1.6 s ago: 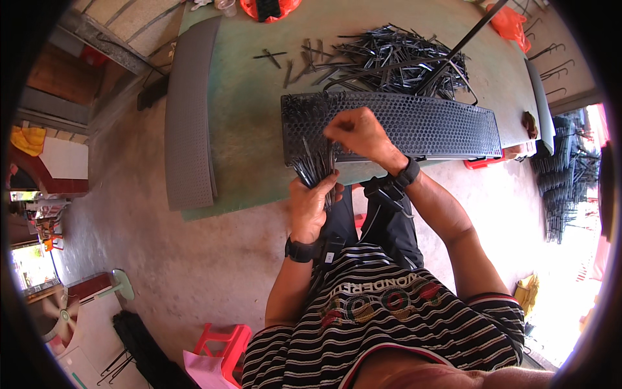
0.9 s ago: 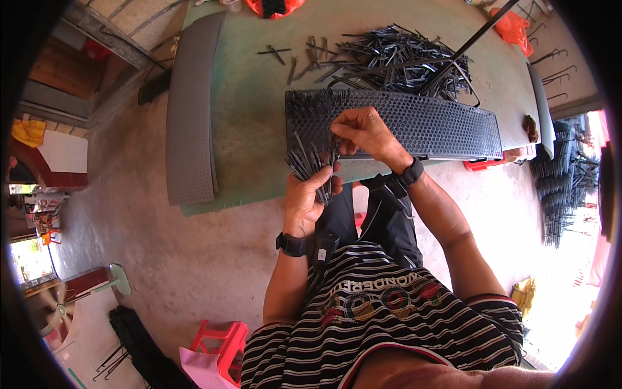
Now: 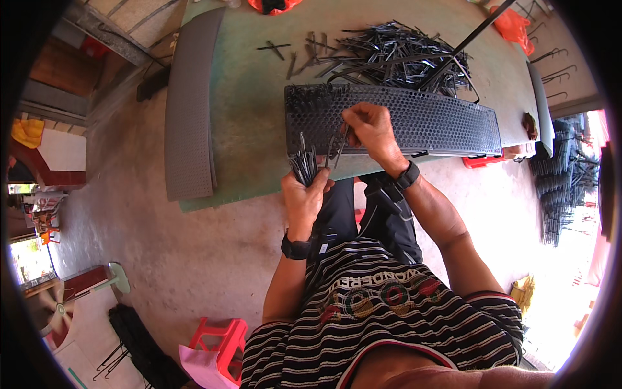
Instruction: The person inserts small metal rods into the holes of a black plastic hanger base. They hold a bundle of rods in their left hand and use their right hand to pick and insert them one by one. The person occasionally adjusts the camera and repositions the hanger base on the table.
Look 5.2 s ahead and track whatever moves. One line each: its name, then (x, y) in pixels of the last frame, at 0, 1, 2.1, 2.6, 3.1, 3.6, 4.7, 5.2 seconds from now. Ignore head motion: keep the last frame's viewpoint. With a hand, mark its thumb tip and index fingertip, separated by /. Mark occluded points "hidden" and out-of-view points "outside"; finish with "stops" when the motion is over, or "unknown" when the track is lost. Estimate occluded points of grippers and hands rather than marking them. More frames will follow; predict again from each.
bundle of thin black rods: (306, 166) (300, 168) (309, 164) (316, 166) (308, 164) (318, 161) stops
thin black rod: hidden hidden hidden hidden hidden (346, 144) (347, 165) (369, 99)
left hand: (327, 170)/(322, 162) (320, 167)/(315, 158) (329, 163)/(324, 154) (332, 168)/(329, 157) (324, 163)/(320, 155) (332, 157)/(330, 150) (342, 155)/(341, 155) (337, 158)/(333, 153)
right hand: (346, 112)/(345, 118) (329, 111)/(333, 106) (327, 130)/(330, 125) (364, 81)/(365, 75) (347, 95)/(341, 88) (354, 181)/(344, 172) (348, 147)/(346, 143) (377, 90)/(377, 87)

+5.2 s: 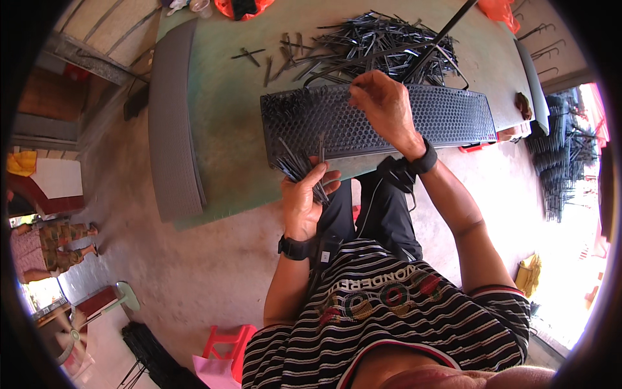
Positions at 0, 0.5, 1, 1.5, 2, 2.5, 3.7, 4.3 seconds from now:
bundle of thin black rods: (301, 169) (302, 169) (310, 166) (311, 167) (314, 163) (314, 164) (306, 163) (311, 164)
thin black rod: (348, 100) (337, 89) hidden hidden hidden hidden hidden hidden
thin black rod: (322, 149) (321, 144) (332, 138) (349, 88) hidden hidden hidden hidden
thin black rod: hidden hidden hidden (325, 150) (329, 150) (341, 144) hidden hidden
left hand: (321, 165)/(317, 160) (323, 164)/(318, 159) (333, 162)/(327, 155) (328, 164)/(329, 158) (332, 157)/(331, 153) (334, 156)/(332, 152) (321, 150)/(318, 151) (336, 163)/(333, 158)
right hand: (356, 90)/(355, 86) (343, 81)/(343, 73) (339, 108)/(339, 111) (355, 76)/(361, 70) (332, 129)/(333, 132) (348, 116)/(344, 119) (357, 108)/(351, 114) (339, 142)/(335, 147)

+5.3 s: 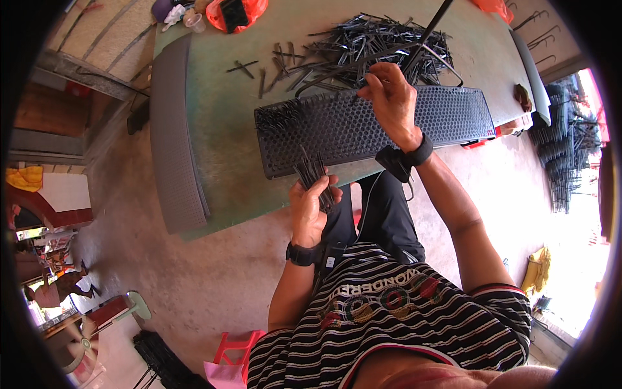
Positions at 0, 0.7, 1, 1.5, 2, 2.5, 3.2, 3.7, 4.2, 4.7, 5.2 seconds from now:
bundle of thin black rods: (312, 174) (307, 175) (314, 172) (306, 176) (309, 176) (308, 180) (306, 181) (303, 183) (297, 177) (303, 176) (295, 177)
thin black rod: hidden hidden hidden (313, 148) (325, 161) (333, 154) hidden hidden hidden hidden hidden
left hand: (325, 176)/(326, 170) (322, 173)/(321, 166) (333, 172)/(325, 158) (321, 175)/(319, 163) (323, 175)/(325, 166) (319, 171)/(322, 167) (320, 177)/(320, 170) (321, 183)/(318, 171) (313, 176)/(310, 169) (321, 176)/(318, 169) (310, 178)/(307, 172)
right hand: (370, 76)/(370, 71) (342, 104)/(344, 101) (362, 95)/(361, 92) (357, 79)/(362, 75) (321, 148)/(327, 152) (329, 160)/(331, 159) (331, 160)/(332, 153) (341, 100)/(339, 99) (326, 91)/(325, 83) (315, 131)/(317, 131) (325, 96)/(323, 88)

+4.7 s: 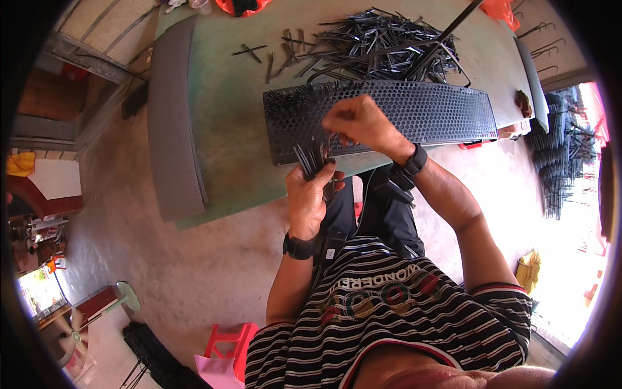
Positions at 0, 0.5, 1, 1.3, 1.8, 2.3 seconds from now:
bundle of thin black rods: (313, 163) (304, 164) (306, 164) (309, 164) (299, 165) (295, 168)
thin black rod: hidden (322, 179) (326, 171) (330, 171) (334, 96) hidden
left hand: (331, 164)/(329, 157) (319, 166)/(316, 160) (321, 164)/(319, 158) (324, 161)/(322, 154) (315, 161)/(311, 155) (311, 162)/(305, 158)
right hand: (329, 118)/(329, 119) (340, 83)/(340, 75) (324, 137)/(327, 136) (328, 141)/(329, 142) (339, 88)/(340, 78) (332, 117)/(327, 109)

